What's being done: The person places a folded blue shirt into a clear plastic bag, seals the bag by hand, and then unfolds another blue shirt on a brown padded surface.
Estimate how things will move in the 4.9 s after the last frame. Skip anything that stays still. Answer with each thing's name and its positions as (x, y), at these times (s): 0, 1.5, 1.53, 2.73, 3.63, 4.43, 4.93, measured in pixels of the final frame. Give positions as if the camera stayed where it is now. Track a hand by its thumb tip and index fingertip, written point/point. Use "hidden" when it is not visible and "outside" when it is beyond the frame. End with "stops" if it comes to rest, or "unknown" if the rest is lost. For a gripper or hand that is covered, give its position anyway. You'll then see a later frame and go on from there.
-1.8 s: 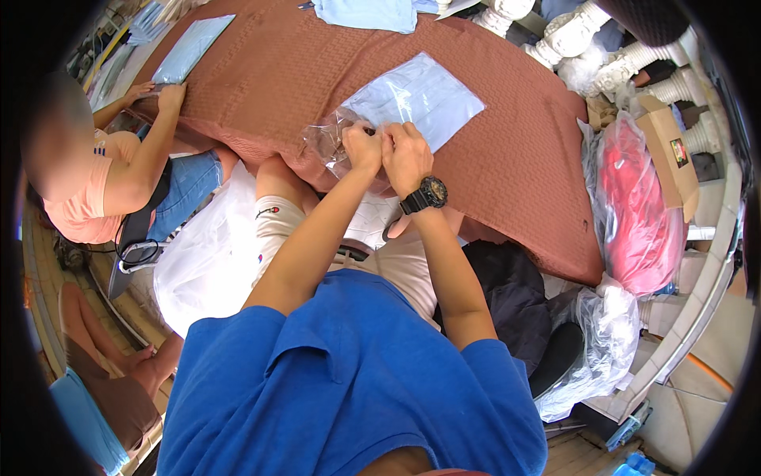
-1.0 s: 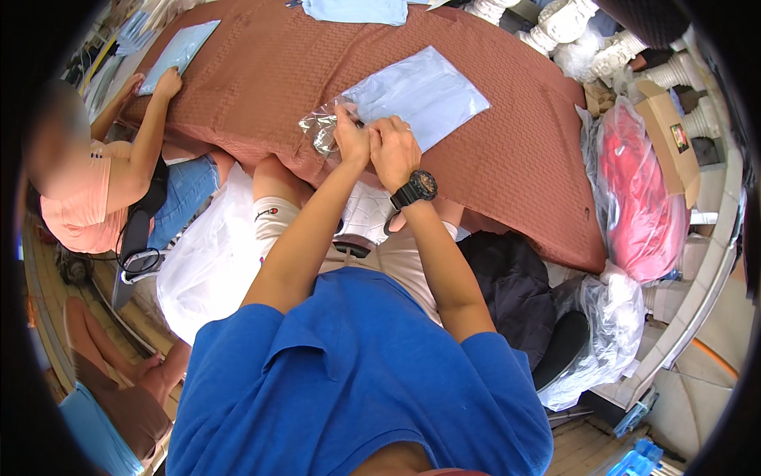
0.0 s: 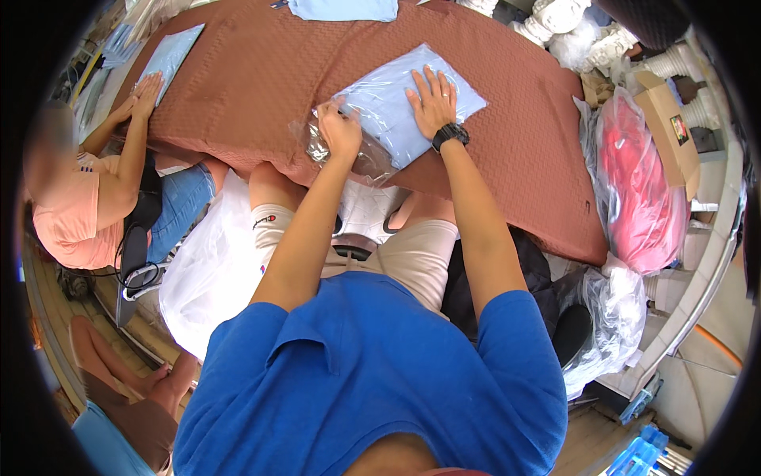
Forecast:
folded light blue shirt in clear plastic bag: (402, 109) (402, 112) (402, 112) (410, 109) (409, 111) (410, 109) (441, 54)
left hand: (355, 109)/(343, 97) (404, 145)/(396, 154) (404, 144)/(396, 153) (359, 130)/(361, 123) (323, 152)/(340, 122) (346, 145)/(352, 140) outside

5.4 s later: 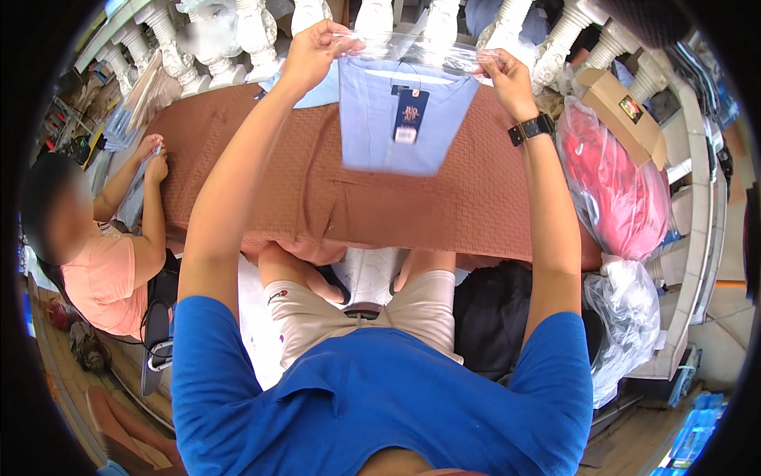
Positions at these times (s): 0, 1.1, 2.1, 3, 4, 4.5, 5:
folded light blue shirt in clear plastic bag: (400, 112) (391, 179) (391, 174) (389, 178) stops
left hand: (352, 45)/(354, 44) (347, 199)/(344, 207) (372, 187)/(373, 172) (392, 185)/(396, 160) unknown
right hand: (480, 58)/(474, 60) (436, 209)/(438, 219) (412, 189)/(420, 172) (400, 179)/(400, 158) (399, 178)/(400, 160) unknown

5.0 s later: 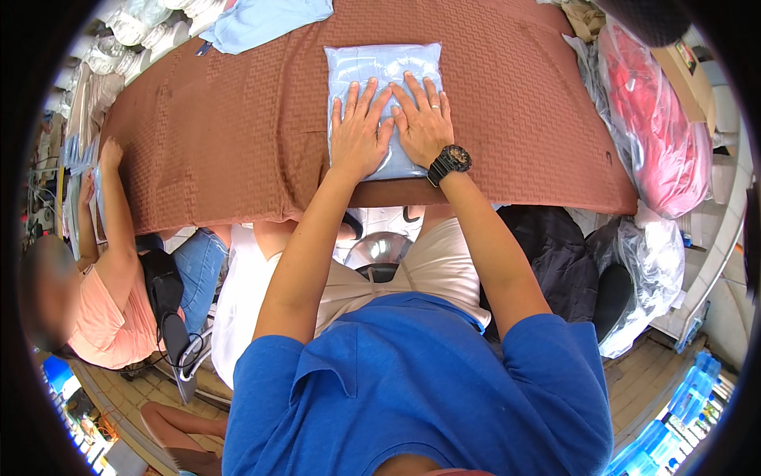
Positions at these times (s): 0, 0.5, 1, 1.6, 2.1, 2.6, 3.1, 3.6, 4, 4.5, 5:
folded light blue shirt in clear plastic bag: (383, 109) (382, 109) (385, 110) (387, 111) (387, 109) (384, 111) (384, 111) (384, 111) (383, 111) (379, 115) (387, 25)

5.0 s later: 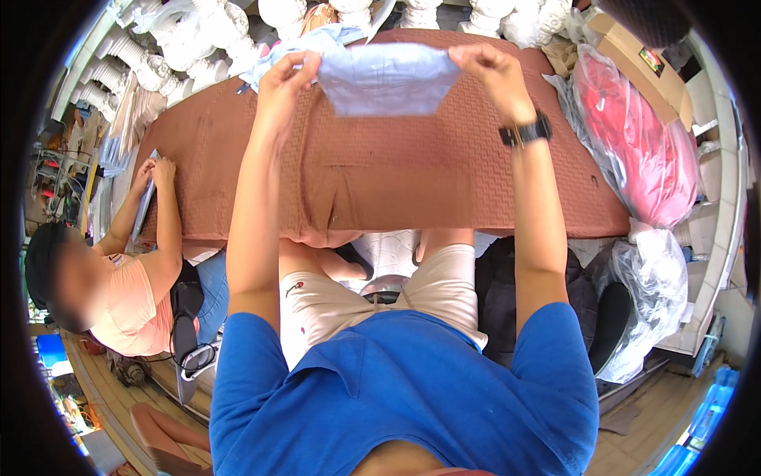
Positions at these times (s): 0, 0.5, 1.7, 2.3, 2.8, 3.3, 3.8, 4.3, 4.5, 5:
folded light blue shirt in clear plastic bag: (386, 79) (375, 147) (321, 282) (193, 379) (256, 365) (292, 382) (269, 359) (299, 356) (288, 347) (283, 328)
left hand: (318, 68)/(319, 66) (375, 154)/(373, 132) (368, 256)/(381, 248) (253, 350)/(246, 341) (299, 369)/(293, 357) (325, 374)/(320, 374) (298, 343)/(292, 344) (341, 346)/(339, 349) (327, 335)/(330, 335) (324, 317)/(322, 329)
right hand: (449, 63)/(446, 60) (419, 141)/(422, 123) (444, 244)/(441, 239) (379, 247)/(370, 227) (373, 183)/(369, 174) (391, 174)/(390, 167) stops

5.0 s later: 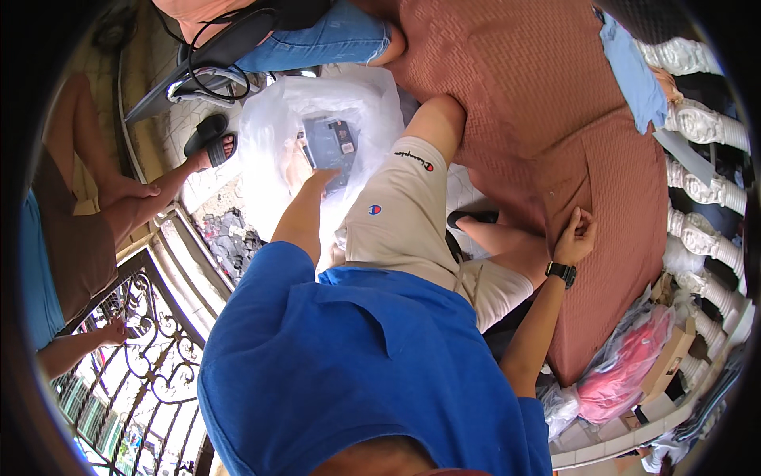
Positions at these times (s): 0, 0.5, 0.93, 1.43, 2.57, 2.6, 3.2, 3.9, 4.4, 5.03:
loose light blue shirt with tags: (633, 74) (633, 74) (633, 74) (633, 74) (633, 74) (633, 74) (642, 77) (664, 240) (604, 215) (624, 227)
left hand: (342, 167)/(321, 169) (348, 138)/(347, 155) (363, 115)/(358, 104) (391, 93)/(384, 69) (556, 149)/(559, 139) (557, 152)/(560, 142) (580, 134)/(580, 103) (704, 211)/(690, 194) (593, 180)/(598, 170) (616, 194)/(621, 190)
right hand: (579, 207)/(581, 210) (576, 204)/(578, 207) (574, 207)/(577, 211) (571, 205)/(573, 208) (619, 142)/(627, 144) (624, 135)/(633, 139) (660, 110)/(654, 108) (720, 297)/(719, 274) (600, 236)/(612, 238) (661, 280)/(665, 289)

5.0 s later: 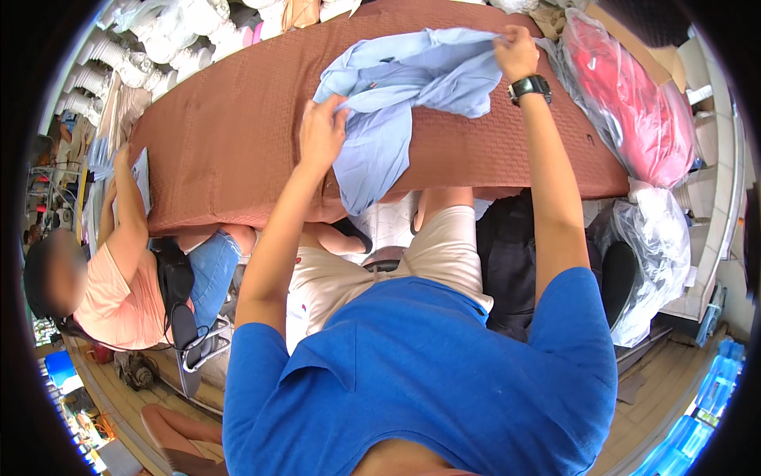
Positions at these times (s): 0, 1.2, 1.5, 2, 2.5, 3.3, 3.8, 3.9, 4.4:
loose light blue shirt with tags: (398, 93) (415, 56) (385, 16) (357, 42) (117, 65) (416, 126) (430, 117) (429, 117) (419, 119)
left hand: (346, 110)/(346, 102) (239, 34)/(243, 29) unknown
right hand: (494, 33)/(509, 26) outside unknown

